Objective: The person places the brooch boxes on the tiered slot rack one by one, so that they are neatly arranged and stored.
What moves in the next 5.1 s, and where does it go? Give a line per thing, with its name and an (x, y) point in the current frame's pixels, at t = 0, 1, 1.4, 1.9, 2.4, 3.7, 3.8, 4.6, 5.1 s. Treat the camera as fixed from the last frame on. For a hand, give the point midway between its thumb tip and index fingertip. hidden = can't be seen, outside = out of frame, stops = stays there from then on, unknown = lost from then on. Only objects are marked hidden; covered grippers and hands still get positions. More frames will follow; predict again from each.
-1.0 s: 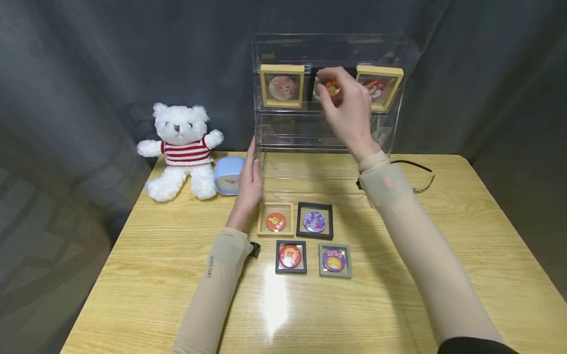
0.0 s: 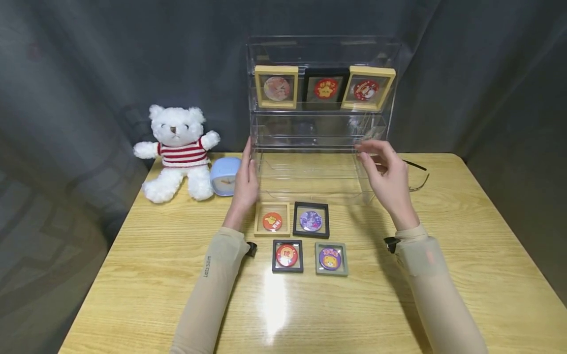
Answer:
black box with purple brooch: (311, 220) (311, 220) (311, 220) (311, 219) (311, 219) (312, 222) (312, 221) (318, 214) (324, 200)
right hand: (367, 147) (343, 188) (332, 206) (329, 216) (328, 219) (328, 224) (328, 222) (333, 202) (343, 192)

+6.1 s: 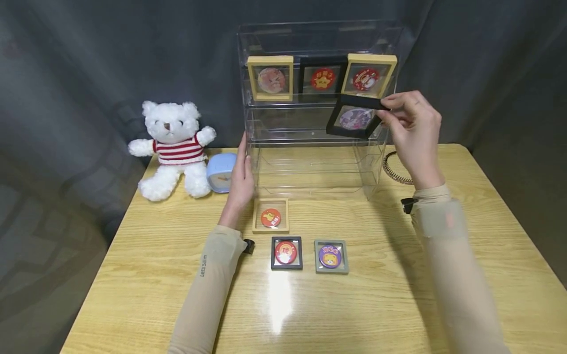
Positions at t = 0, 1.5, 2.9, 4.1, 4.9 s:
right hand: (386, 105) (380, 98) (385, 104) (365, 127) (297, 202)

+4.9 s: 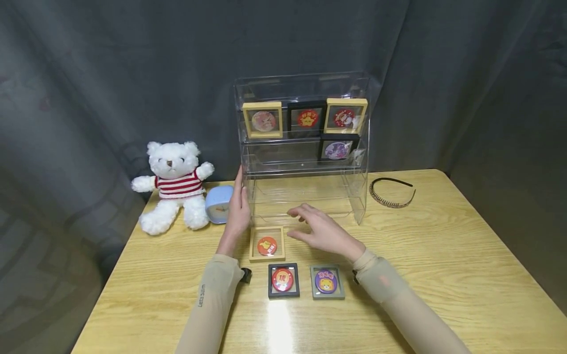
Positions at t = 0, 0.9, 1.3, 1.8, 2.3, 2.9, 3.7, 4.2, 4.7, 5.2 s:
yellow box with orange brooch: (267, 243) (267, 244) (265, 244) (265, 246) (265, 249) (265, 249) (278, 211) (293, 159) (295, 150) (296, 153)
right hand: (290, 224) (285, 245) (284, 244) (281, 248) (280, 252) (276, 245) (292, 199) (311, 147) (311, 138) (313, 144)

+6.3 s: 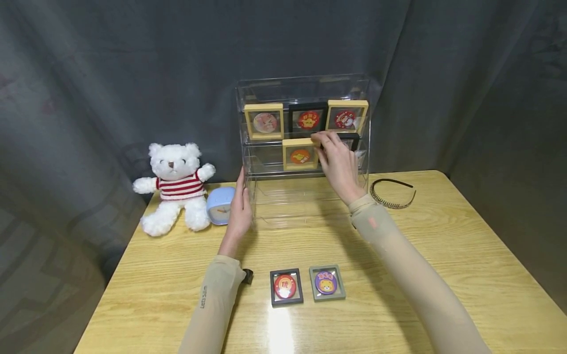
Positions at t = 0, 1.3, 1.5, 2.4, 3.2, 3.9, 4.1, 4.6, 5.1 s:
gray-green box with purple and yellow brooch: (327, 282) (327, 282) (327, 282) (327, 282) (325, 265) (329, 239) (334, 229) (338, 204) (343, 180)
right hand: (316, 140) (341, 184) (340, 199) (336, 280) (337, 272) (342, 235) (348, 224) (356, 200) (360, 174)

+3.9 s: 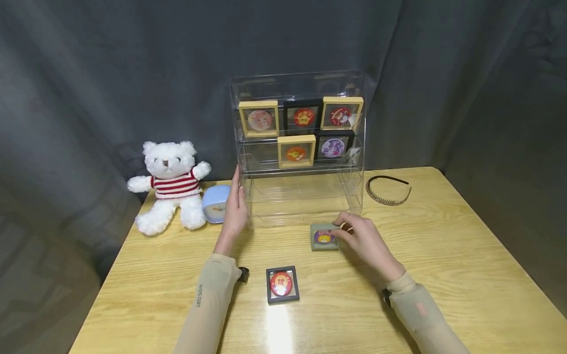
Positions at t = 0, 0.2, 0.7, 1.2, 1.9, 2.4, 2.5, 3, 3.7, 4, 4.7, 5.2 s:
gray-green box with purple and yellow brooch: (324, 237) (329, 226) (333, 202) (338, 177) (339, 171) (338, 179) stops
right hand: (338, 232) (343, 222) (351, 197) (355, 172) (353, 164) (353, 172) (353, 172) (353, 173) (352, 172) (348, 182) (304, 229) (289, 275)

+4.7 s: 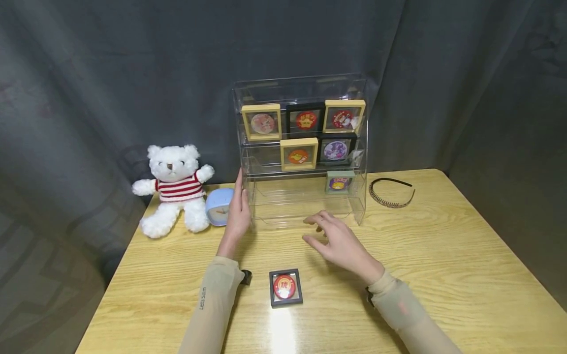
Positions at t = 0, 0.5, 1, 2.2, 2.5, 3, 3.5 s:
small black box with red brooch: (285, 287) (285, 287) (286, 287) (296, 277) (297, 263) (303, 232) (310, 196)
right hand: (307, 232) (292, 277) (293, 286) (302, 265) (306, 255) (311, 223) (320, 191)

